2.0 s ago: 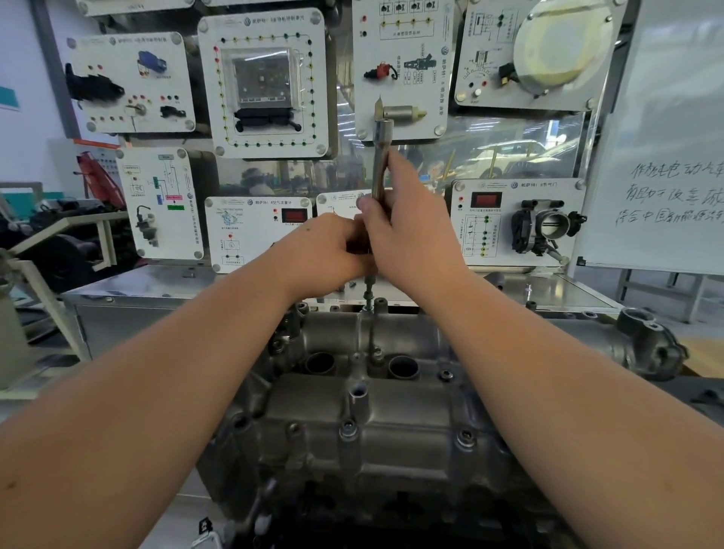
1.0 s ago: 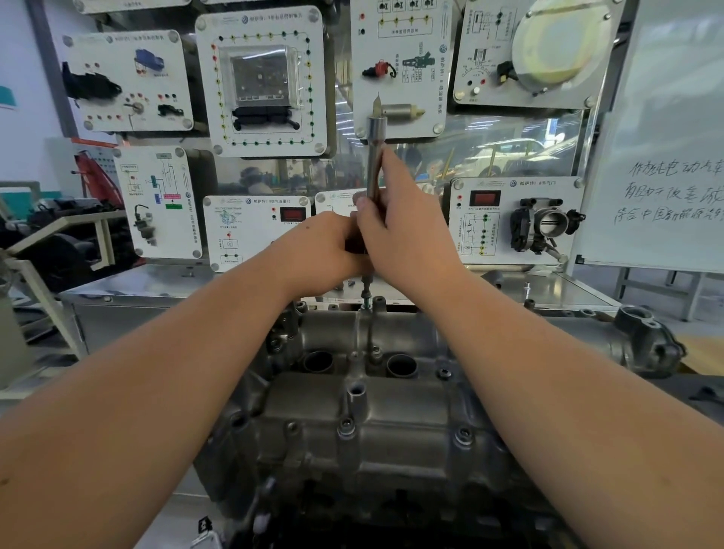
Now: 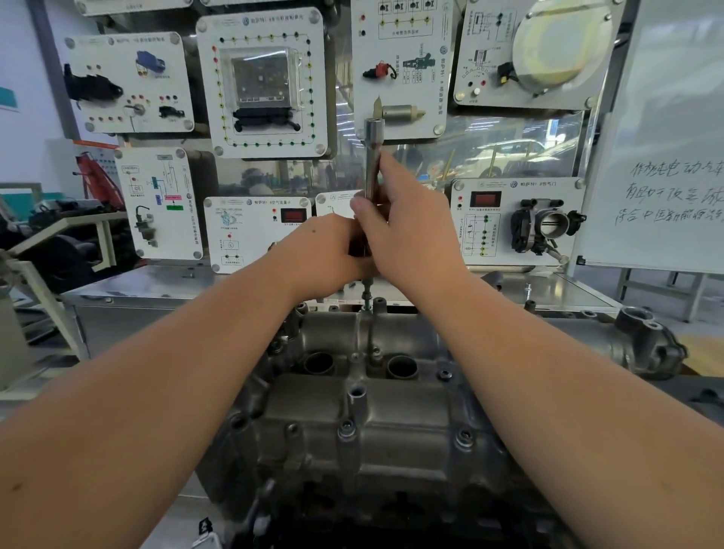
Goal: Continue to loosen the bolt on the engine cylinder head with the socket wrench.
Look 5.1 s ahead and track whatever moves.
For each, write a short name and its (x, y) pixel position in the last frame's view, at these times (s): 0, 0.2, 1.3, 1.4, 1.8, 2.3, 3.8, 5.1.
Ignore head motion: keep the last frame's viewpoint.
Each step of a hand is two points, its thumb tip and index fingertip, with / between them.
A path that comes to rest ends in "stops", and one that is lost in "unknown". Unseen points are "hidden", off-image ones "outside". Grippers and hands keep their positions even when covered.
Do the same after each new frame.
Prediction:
left hand: (383, 261)/(391, 268) (375, 259)/(372, 271) (379, 262)/(380, 273) (380, 260)/(372, 270) (383, 257)/(389, 269) (373, 262)/(366, 272) (386, 258)/(382, 262) (380, 260)/(376, 264)

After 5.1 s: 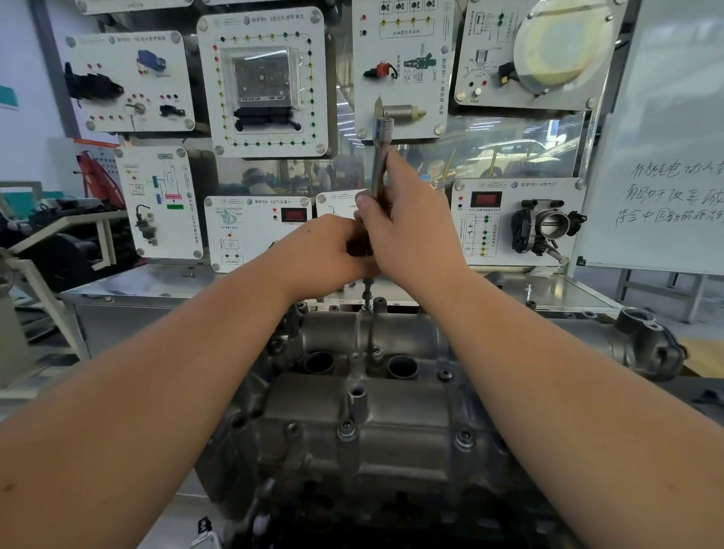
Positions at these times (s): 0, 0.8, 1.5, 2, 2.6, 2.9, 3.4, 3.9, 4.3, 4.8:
metal socket wrench extension bar: (376, 200) (372, 200) (370, 200) (370, 199) (373, 199) (369, 199) (372, 199) (367, 199) (372, 199) (344, 191)
left hand: (381, 259)/(377, 264) (383, 257)/(378, 267) (376, 260)/(379, 269) (379, 260)/(377, 264) (376, 258)/(380, 262) (376, 262)/(371, 266) (374, 262)/(372, 267) (373, 261)/(376, 263) (376, 262)/(378, 270) (377, 228)/(368, 245)
right hand: (364, 192)/(374, 162) (359, 196)/(368, 156) (355, 198)/(372, 141) (360, 196)/(365, 183) (364, 197)/(377, 135) (359, 201)/(359, 168) (362, 194)/(368, 152) (357, 199)/(368, 140) (367, 197)/(369, 145) (384, 183)/(377, 209)

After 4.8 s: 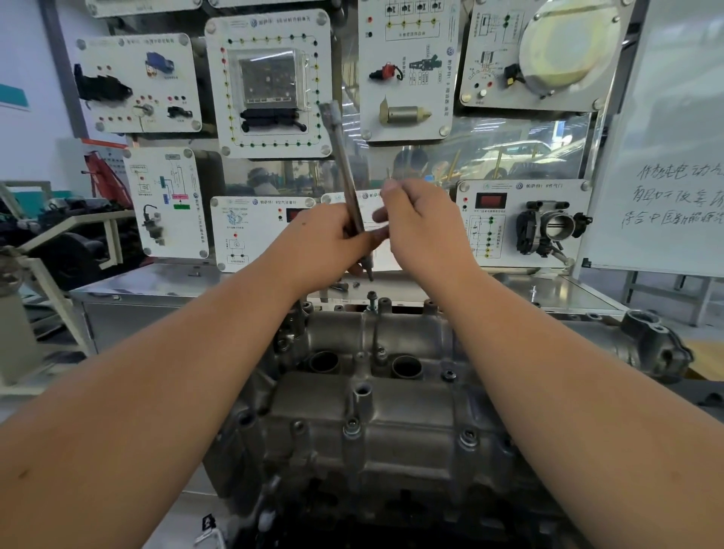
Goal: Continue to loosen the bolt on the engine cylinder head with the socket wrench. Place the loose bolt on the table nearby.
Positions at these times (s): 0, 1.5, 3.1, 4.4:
metal socket wrench extension bar: (350, 192) hidden (350, 184) (355, 280)
long steel bolt: (372, 302) outside hidden hidden
left hand: (382, 229)/(373, 246) (501, 288)/(487, 292) (392, 256)/(357, 272) (381, 358)/(334, 369)
right hand: (389, 184)/(382, 211) outside outside (310, 220)/(294, 228)

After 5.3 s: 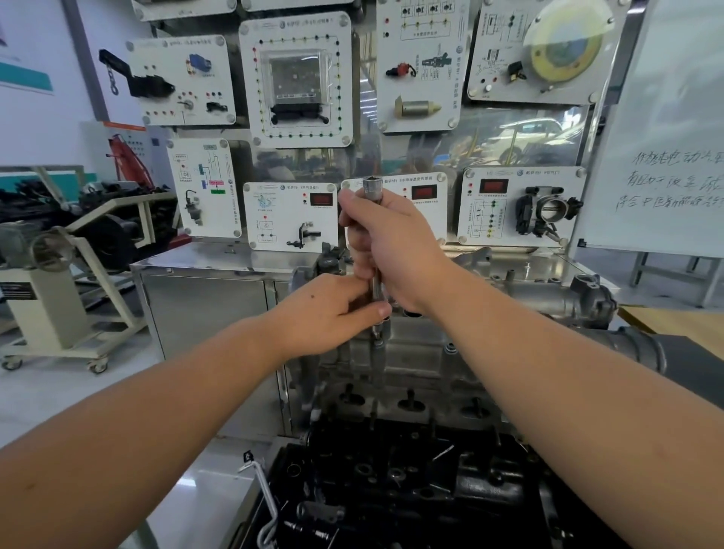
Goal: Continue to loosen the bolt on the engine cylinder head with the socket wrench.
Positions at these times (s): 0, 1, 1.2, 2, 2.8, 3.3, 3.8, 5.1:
left hand: (386, 304)/(353, 317) (382, 303)/(374, 311) (391, 305)/(369, 311) (380, 305)/(354, 318) (387, 304)/(362, 313) (388, 306)/(354, 315) (384, 306)/(362, 313) (387, 304)/(365, 314)
right hand: (342, 194)/(350, 224) (341, 210)/(350, 205) (354, 222)/(353, 219) (353, 257)/(351, 237) (360, 258)/(354, 230) (357, 258)/(354, 223) (359, 252)/(351, 217) (365, 253)/(352, 232)

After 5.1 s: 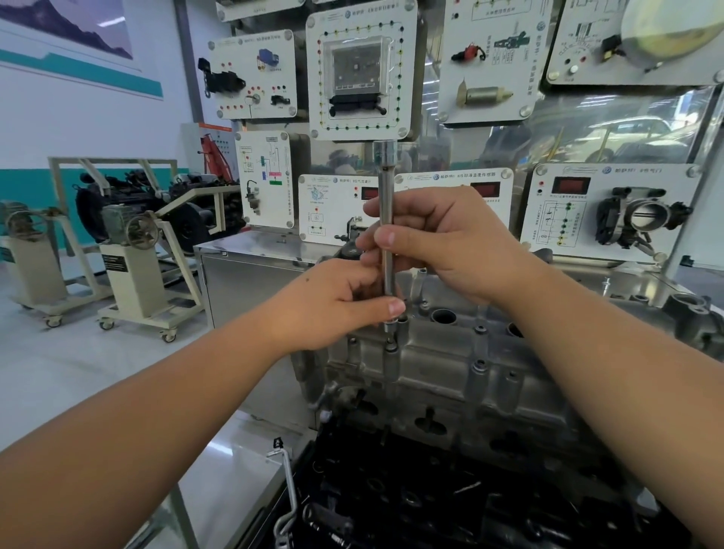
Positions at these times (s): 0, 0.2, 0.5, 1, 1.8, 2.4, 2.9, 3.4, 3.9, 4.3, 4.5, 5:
left hand: (402, 301)/(382, 311) (409, 307)/(357, 311) (401, 307)/(385, 313) (401, 305)/(379, 310) (396, 307)/(396, 311) (399, 308)/(388, 314) (395, 317)/(372, 331) (395, 311)/(376, 315) (398, 302)/(385, 312) (406, 299)/(386, 309) (405, 304)/(376, 317) (402, 304)/(382, 314)
right hand: (379, 237)/(367, 212) (372, 242)/(368, 218) (375, 241)/(366, 208) (375, 239)/(366, 203) (382, 242)/(367, 217) (380, 240)/(367, 213) (369, 251)/(362, 235) (373, 248)/(364, 234) (382, 242)/(377, 229) (378, 238)/(371, 220) (376, 240)/(372, 219) (384, 240)/(369, 222)

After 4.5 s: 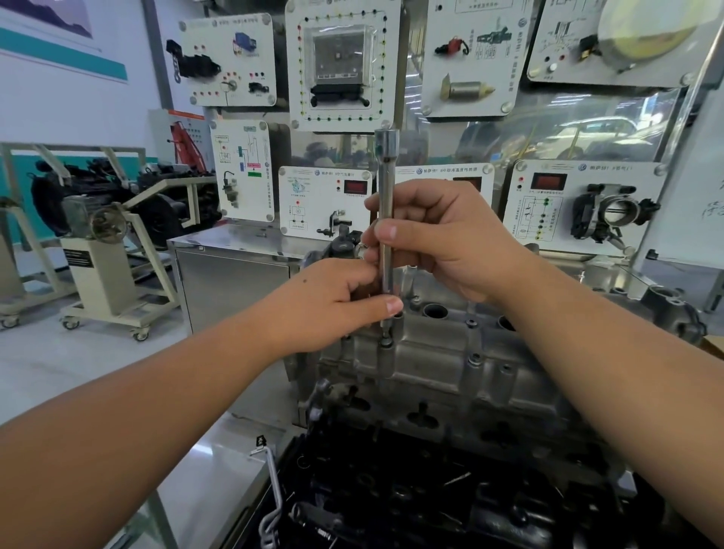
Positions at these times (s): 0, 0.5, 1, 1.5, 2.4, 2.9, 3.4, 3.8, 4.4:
left hand: (400, 300)/(370, 313) (398, 300)/(376, 311) (402, 297)/(376, 314) (395, 298)/(383, 306) (394, 301)/(403, 303) (398, 298)/(394, 303) (397, 301)/(393, 310) (410, 304)/(406, 308) (403, 304)/(396, 302)
right hand: (374, 235)/(368, 213) (381, 235)/(366, 216) (378, 230)/(366, 213) (380, 226)/(369, 218) (382, 224)/(371, 220) (383, 228)/(379, 223) stops

